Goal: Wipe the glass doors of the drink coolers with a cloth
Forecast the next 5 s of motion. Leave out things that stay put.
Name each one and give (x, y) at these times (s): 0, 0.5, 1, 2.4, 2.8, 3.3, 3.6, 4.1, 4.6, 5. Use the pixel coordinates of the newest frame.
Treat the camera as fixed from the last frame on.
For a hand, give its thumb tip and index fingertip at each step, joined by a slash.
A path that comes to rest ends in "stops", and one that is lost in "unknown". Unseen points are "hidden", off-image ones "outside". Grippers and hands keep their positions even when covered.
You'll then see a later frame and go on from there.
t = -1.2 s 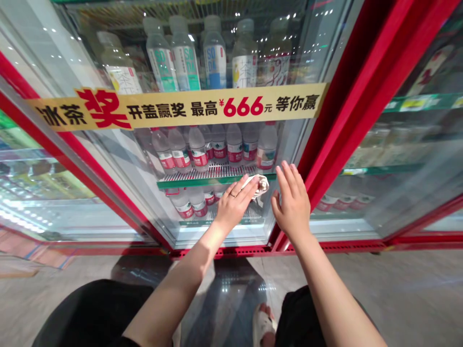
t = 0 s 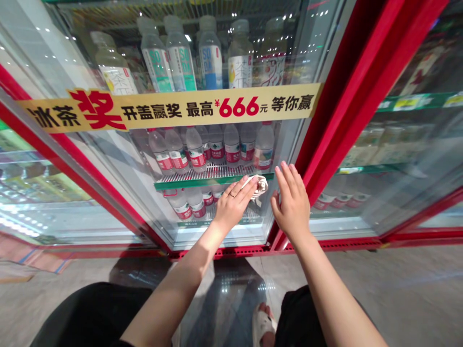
white cloth with brown pattern: (257, 187) (263, 184) (267, 183) stops
left hand: (242, 196)/(257, 184) (248, 195)/(264, 182) (253, 195)/(266, 184) (258, 194)/(267, 185) (257, 195)/(265, 189) stops

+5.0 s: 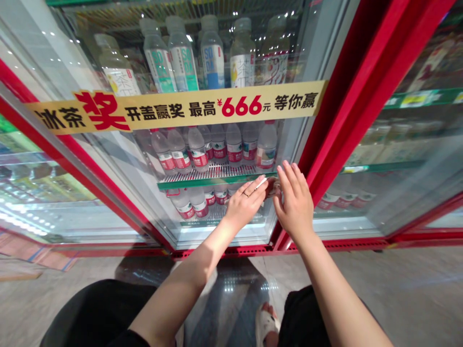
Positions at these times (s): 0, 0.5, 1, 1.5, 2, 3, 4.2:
white cloth with brown pattern: (269, 185) (271, 186) (279, 183) (283, 183) (281, 186) (269, 191) (247, 187)
left hand: (259, 195)/(268, 188) (262, 196)/(269, 189) (267, 194)/(277, 184) (268, 194)/(284, 180) (267, 196)/(282, 183) (255, 201)/(270, 188) (232, 198)/(247, 185)
right hand: (278, 192)/(280, 165) (281, 191)/(284, 165) (292, 193)/(297, 167) unknown

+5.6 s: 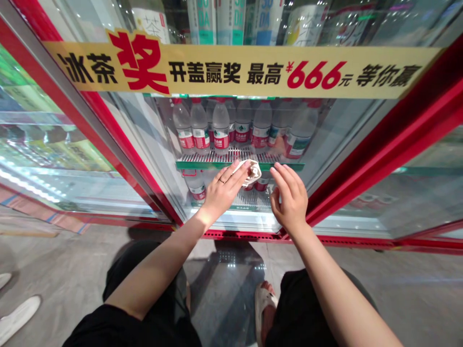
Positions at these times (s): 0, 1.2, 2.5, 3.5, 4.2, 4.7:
white cloth with brown pattern: (250, 173) (236, 172) (217, 173) (218, 174) (221, 176) (217, 174)
left hand: (234, 182)/(251, 170) (220, 184)/(238, 168) (202, 185)/(219, 169) (211, 189)/(217, 170) (206, 188)/(219, 172) (203, 188)/(215, 172)
right hand: (277, 189)/(273, 168) (266, 192)/(255, 169) (244, 194)/(229, 176) (240, 194)/(225, 178) stops

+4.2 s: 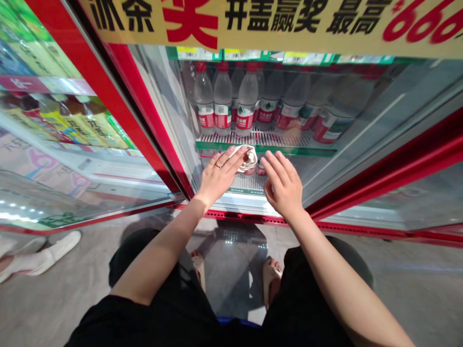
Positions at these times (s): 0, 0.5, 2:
white cloth with brown pattern: (246, 158) (241, 156) (206, 148)
left hand: (228, 170)/(245, 154) (225, 170)/(240, 153) (198, 161)/(204, 143)
right hand: (271, 179)/(264, 160) (269, 179)/(261, 161) (262, 184)/(252, 167)

